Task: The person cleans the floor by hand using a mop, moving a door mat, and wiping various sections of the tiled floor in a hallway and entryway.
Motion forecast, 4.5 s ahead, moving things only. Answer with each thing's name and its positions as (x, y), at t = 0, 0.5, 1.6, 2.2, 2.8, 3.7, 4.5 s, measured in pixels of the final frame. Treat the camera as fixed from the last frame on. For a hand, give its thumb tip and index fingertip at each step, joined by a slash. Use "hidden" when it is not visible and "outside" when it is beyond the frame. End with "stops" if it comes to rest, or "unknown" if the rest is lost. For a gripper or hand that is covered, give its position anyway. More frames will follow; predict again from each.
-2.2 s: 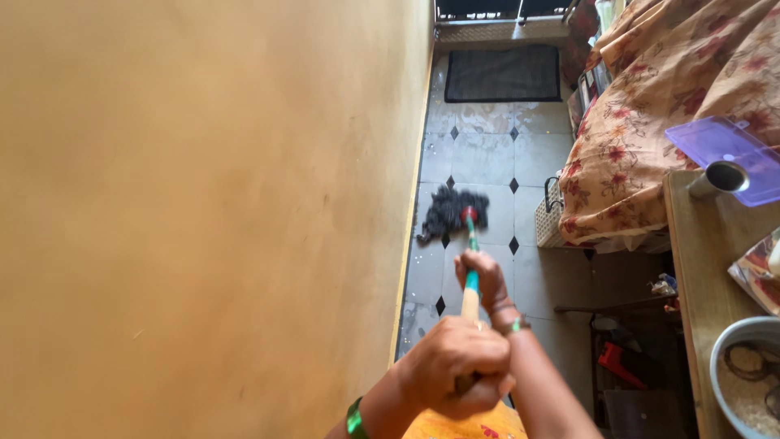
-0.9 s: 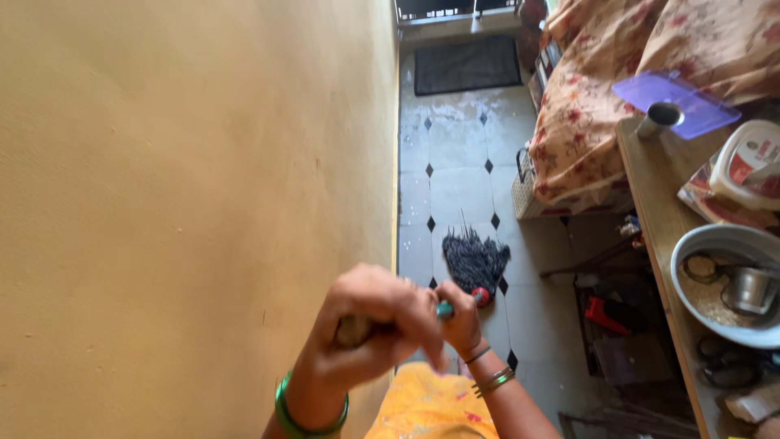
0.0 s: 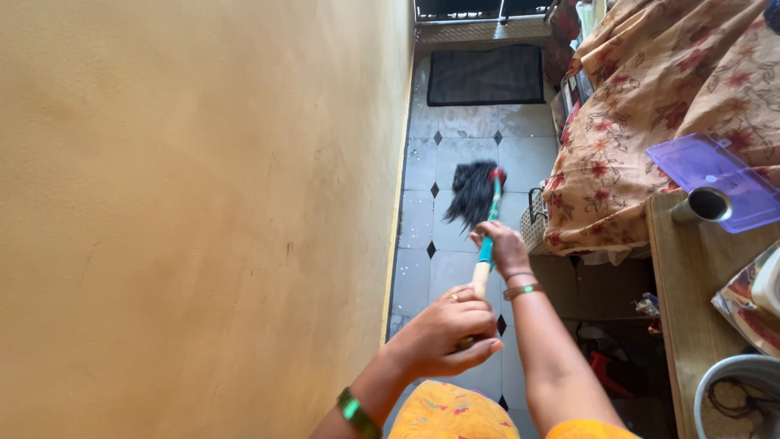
black string mop with green and wooden handle: (497, 179) (522, 216) (567, 406) (503, 374) (482, 313) (550, 309) (564, 291)
left hand: (491, 350)/(479, 343) (438, 361)/(453, 357) (415, 435)/(425, 428) (300, 426)/(323, 419) (371, 389)/(383, 392) (331, 268)/(366, 264) (416, 277)/(449, 279)
right hand: (471, 239)/(477, 236) (456, 270)/(475, 271) (480, 355)/(487, 365) (406, 337)/(419, 353) (422, 317)/(441, 326) (449, 287)/(455, 292) (495, 279)/(505, 288)

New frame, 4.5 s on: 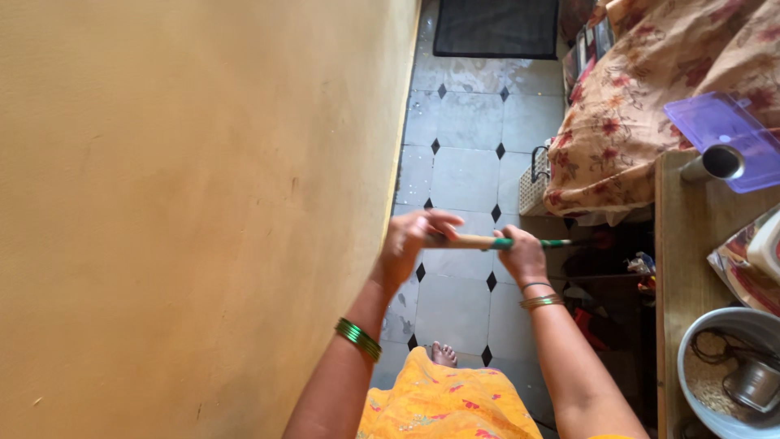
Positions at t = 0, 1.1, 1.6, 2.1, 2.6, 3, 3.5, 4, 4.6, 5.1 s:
black string mop with green and wooden handle: (565, 243) (496, 211) (568, 233) (604, 242) (542, 209) (468, 208) (529, 201) (513, 46) (505, 163) (518, 249)
left hand: (424, 220)/(455, 224) (341, 195)/(338, 220) (455, 156)/(455, 185) (483, 225)/(500, 239) (359, 273)/(367, 301) (356, 259)/(360, 270) (303, 232)/(304, 274) (491, 247)/(455, 257) (500, 244)/(467, 261) (502, 335)/(450, 341)
right hand: (494, 232)/(503, 241) (402, 221)/(410, 227) (479, 219)/(476, 219) (518, 232)/(522, 245) (414, 228)/(422, 241) (364, 256)/(377, 262) (407, 229)/(416, 234) (434, 157)/(439, 150) (426, 219)/(441, 221) (443, 253)/(439, 243)

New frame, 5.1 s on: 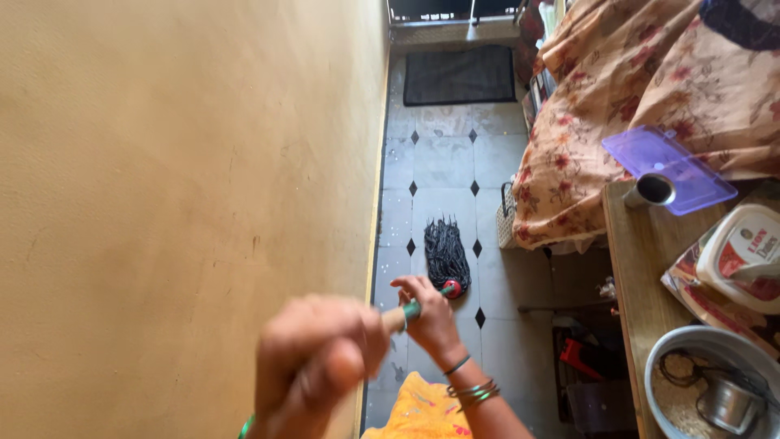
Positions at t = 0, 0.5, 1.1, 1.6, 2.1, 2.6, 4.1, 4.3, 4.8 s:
black string mop with green and wooden handle: (450, 289) (445, 212) (451, 233) (433, 193) (425, 184) (429, 179) (485, 161) (466, 196) (433, 379)
left hand: (359, 377)/(351, 385) (461, 334)/(434, 341) (461, 333)/(489, 322) (462, 338)/(473, 339) (449, 338)/(477, 328) (477, 363)/(469, 361) (474, 330)/(455, 329) (485, 387)/(464, 383) outside
right hand: (402, 296)/(397, 286) (423, 255)/(417, 250) (425, 261)/(421, 265) (413, 231)/(418, 234) (406, 247)/(422, 246) (429, 247)/(436, 255) (444, 251)/(460, 247) (439, 275)/(452, 274) (398, 397)/(414, 393)

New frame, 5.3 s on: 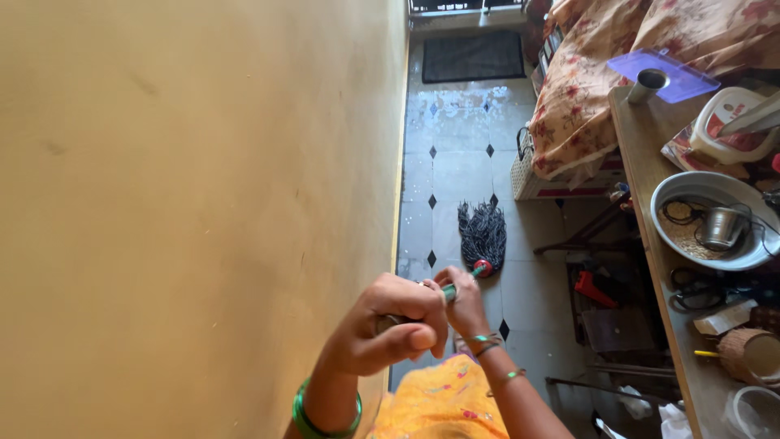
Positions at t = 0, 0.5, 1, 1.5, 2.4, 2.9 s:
black string mop with green and wooden handle: (481, 268) (441, 247) (445, 298) (427, 174) (420, 103) (411, 231)
left hand: (422, 332)/(422, 346) (420, 357)/(387, 368) (315, 298)/(323, 328) (393, 212)/(377, 241) (438, 170)/(430, 178) (374, 228)/(389, 249)
right hand: (429, 284)/(439, 281) (393, 282)/(398, 279) (386, 299)/(389, 297) (395, 225)/(406, 229) (406, 187)/(416, 184) (385, 274)/(387, 272)

